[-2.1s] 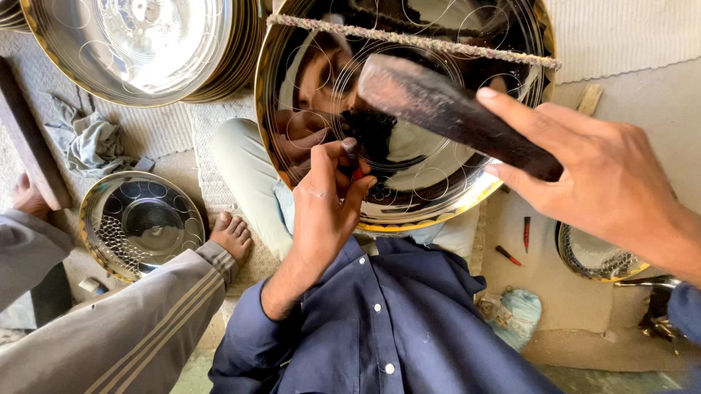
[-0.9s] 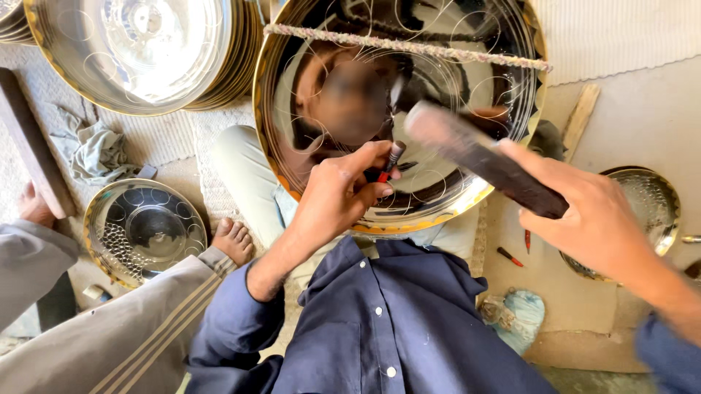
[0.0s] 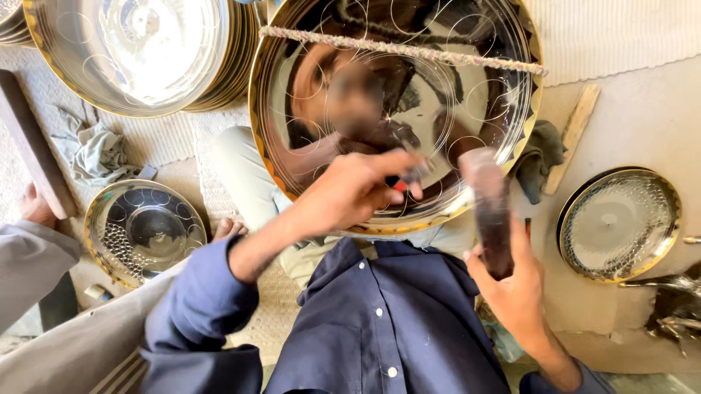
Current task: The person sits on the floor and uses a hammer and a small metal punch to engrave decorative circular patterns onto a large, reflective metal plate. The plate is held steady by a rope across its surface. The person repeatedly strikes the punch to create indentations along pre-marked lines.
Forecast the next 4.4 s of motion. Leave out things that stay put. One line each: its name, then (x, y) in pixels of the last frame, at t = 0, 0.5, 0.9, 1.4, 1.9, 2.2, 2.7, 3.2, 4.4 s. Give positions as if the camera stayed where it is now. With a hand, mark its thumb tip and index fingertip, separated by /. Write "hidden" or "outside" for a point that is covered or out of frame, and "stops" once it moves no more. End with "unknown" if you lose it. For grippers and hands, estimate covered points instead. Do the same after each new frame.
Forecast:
dark wooden mallet bar: (493, 219) (537, 125) (468, 138) (453, 134) (458, 140) (460, 127) (515, 181) (493, 171) (460, 53)
small metal punch with red band: (405, 181) (374, 166) (355, 169) (346, 173) (350, 182) (368, 169) (411, 179) (370, 168) (344, 179)
left hand: (401, 196)/(430, 159) (371, 190)/(375, 140) (364, 183)/(345, 146) (365, 181)/(334, 157) (365, 185)/(334, 166) (377, 185)/(360, 148) (402, 201)/(424, 159) (380, 190)/(368, 143) (364, 184)/(330, 166)
right hand: (470, 253)/(509, 206) (517, 193)/(564, 114) (506, 167)/(449, 111) (495, 170)/(433, 104) (518, 158)/(439, 121) (515, 168)/(471, 104) (517, 230)/(534, 163) (517, 210)/(515, 149) (511, 105)/(465, 17)

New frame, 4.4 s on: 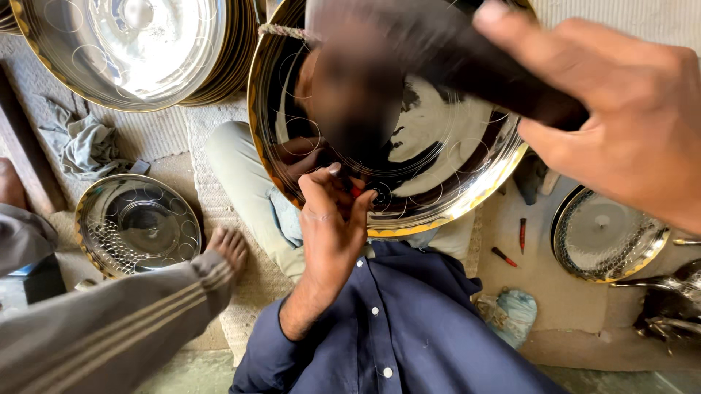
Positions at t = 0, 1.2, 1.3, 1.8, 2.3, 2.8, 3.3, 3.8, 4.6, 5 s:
dark wooden mallet bar: (476, 63) (622, 67) (601, 72) (519, 179) (502, 228) (582, 224) (545, 213) (503, 253) (528, 246) (497, 230)
small metal punch with red band: (349, 185) (379, 176) (381, 175) (421, 183) (438, 204) (439, 192) (442, 198) (442, 232) (446, 223) (444, 215)
left hand: (370, 191)/(335, 172) (390, 193)/(377, 153) (391, 194)/(380, 154) (414, 205)/(435, 162) (425, 218)/(475, 195) (434, 209)/(465, 168) (426, 215)/(462, 180) (421, 240)/(474, 234) (422, 225)/(480, 219) (405, 216)/(471, 205)
right hand: (526, 116)/(486, 28) (567, 133)/(599, 10) (549, 143)/(579, 23) (537, 227)/(542, 158) (501, 269)/(526, 217) (514, 262)/(545, 239) (517, 254)/(555, 203) (489, 273)/(520, 258) (509, 263)/(553, 248) (502, 265)/(526, 232)

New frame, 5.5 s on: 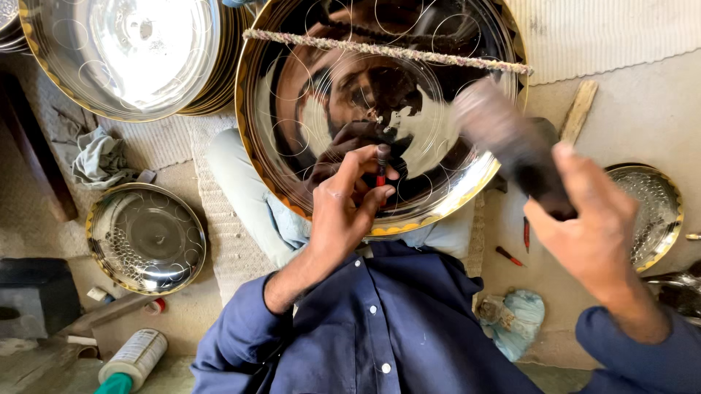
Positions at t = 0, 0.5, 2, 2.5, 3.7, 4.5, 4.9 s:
dark wooden mallet bar: (520, 153) (482, 150) (573, 106) (551, 168) (462, 213) (478, 174) (491, 167)
small metal punch with red band: (381, 171) (394, 170) (314, 158) (358, 166) (391, 183) (377, 172) (375, 170)
left hand: (389, 187)/(376, 148) (395, 191)/(393, 147) (339, 165)/(313, 136) (359, 191)/(358, 143) (372, 200)/(408, 161) (369, 193)/(389, 149) (367, 191)/(386, 147)
right hand: (532, 192)/(558, 143) (537, 197)/(496, 131) (494, 164)/(549, 137) (489, 227)/(512, 207) (474, 257)/(487, 206) (492, 226)/(507, 159) (498, 219)/(521, 158)

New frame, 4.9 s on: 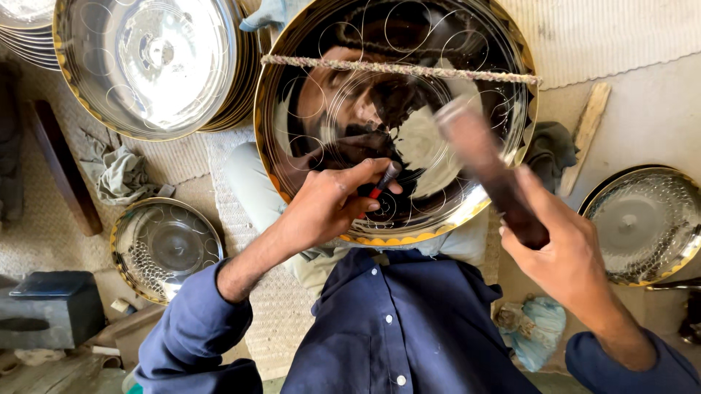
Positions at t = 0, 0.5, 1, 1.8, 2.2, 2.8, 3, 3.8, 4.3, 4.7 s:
dark wooden mallet bar: (496, 178) (465, 190) (570, 89) (562, 207) (609, 98) (605, 100) (612, 93) (561, 165) (578, 195) (638, 245)
small metal punch with red band: (381, 184) (378, 181) (323, 170) (374, 174) (340, 133) (274, 55) (284, 44) (389, 183) (413, 191) (420, 193)
large reflective gold-rimmed metal plate: (395, 115) (395, 115) (395, 115) (386, 112) (380, 129) (386, 135) (384, 125) (391, 113) stops
left hand: (374, 204)/(391, 161) (369, 195)/(380, 157) (327, 166)/(320, 155) (379, 191)/(373, 161) (255, 116)/(247, 107) (259, 87)/(256, 45) (251, 82)/(260, 37) (391, 204)/(391, 167) (406, 210)/(422, 170) (409, 210)/(437, 171)
right hand: (505, 230)/(526, 170) (494, 236)/(485, 172) (503, 163)/(555, 124) (488, 205)/(515, 181) (518, 146)/(583, 109) (517, 145)/(554, 134) (511, 141)/(547, 138) (500, 213)/(522, 195) (525, 240)/(568, 210) (575, 250)/(696, 217)

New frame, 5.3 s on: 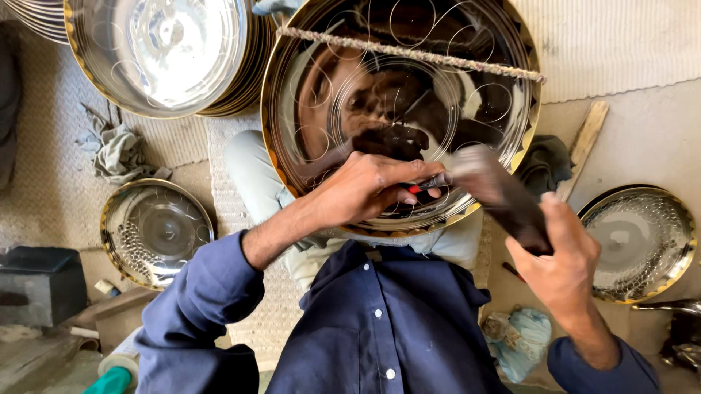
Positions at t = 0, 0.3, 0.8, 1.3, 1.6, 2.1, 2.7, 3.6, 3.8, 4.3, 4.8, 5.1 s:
dark wooden mallet bar: (506, 202) (539, 191) (524, 144) (470, 105) (480, 150) (487, 77) (472, 130) (550, 192) (599, 219) (494, 244) (613, 313) (492, 246)
small metal punch with red band: (424, 185) (424, 185) (399, 165) (366, 166) (368, 173) (369, 161) (380, 161) (429, 183) (436, 194) (438, 219) (435, 222) (431, 224)
left hand: (410, 199)/(443, 165) (408, 199)/(445, 166) (386, 183)/(403, 141) (379, 178)/(361, 149) (380, 177)/(361, 149) (382, 173)/(362, 147) (388, 175)/(376, 141) (413, 201)/(444, 166) (423, 209)/(462, 180) (420, 227)/(471, 218) (419, 230)/(468, 221) (415, 227)/(461, 227)
right hand: (516, 229)/(552, 192) (512, 233)/(556, 180) (524, 197)/(543, 132) (504, 158)/(482, 83) (537, 174)/(470, 110) (517, 161)/(501, 81) (537, 173)/(488, 99) (521, 239)/(560, 183) (520, 243)/(555, 231) (491, 258)/(534, 243) (533, 267)/(589, 268) (495, 252)/(528, 250)

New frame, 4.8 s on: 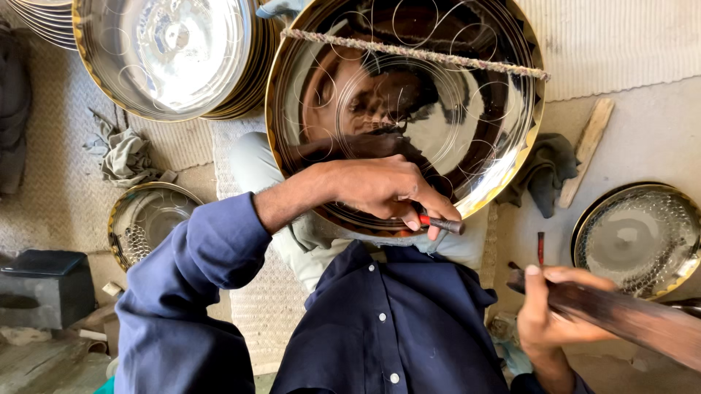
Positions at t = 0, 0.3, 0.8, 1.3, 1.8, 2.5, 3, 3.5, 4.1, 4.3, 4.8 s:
dark wooden mallet bar: (619, 315) (494, 247) (542, 225) (544, 256) (498, 205) (456, 130) (455, 147) (483, 70) (498, 152) (504, 172) (573, 177)
small metal punch with red band: (435, 222) (431, 224) (438, 194) (439, 205) (431, 181) (362, 161) (364, 170) (359, 165) (407, 166) (420, 169) (432, 176)
left hand: (419, 230)/(468, 221) (414, 228)/(461, 228) (424, 204)/(472, 183) (424, 211)/(473, 202) (414, 192)/(454, 166) (375, 170)/(356, 141) (380, 173)/(355, 151) (381, 170)/(353, 155) (405, 176)/(411, 147) (413, 181)/(433, 142) (414, 191)/(449, 160)
right hand: (536, 268)/(593, 269) (498, 253)/(531, 251) (485, 247)/(537, 227) (503, 253)/(541, 253) (512, 237)/(551, 202) (529, 167)/(468, 105) (545, 167)/(460, 119) (544, 147)/(520, 56) (545, 192)/(526, 120) (539, 202)/(554, 140) (523, 219)/(572, 171)

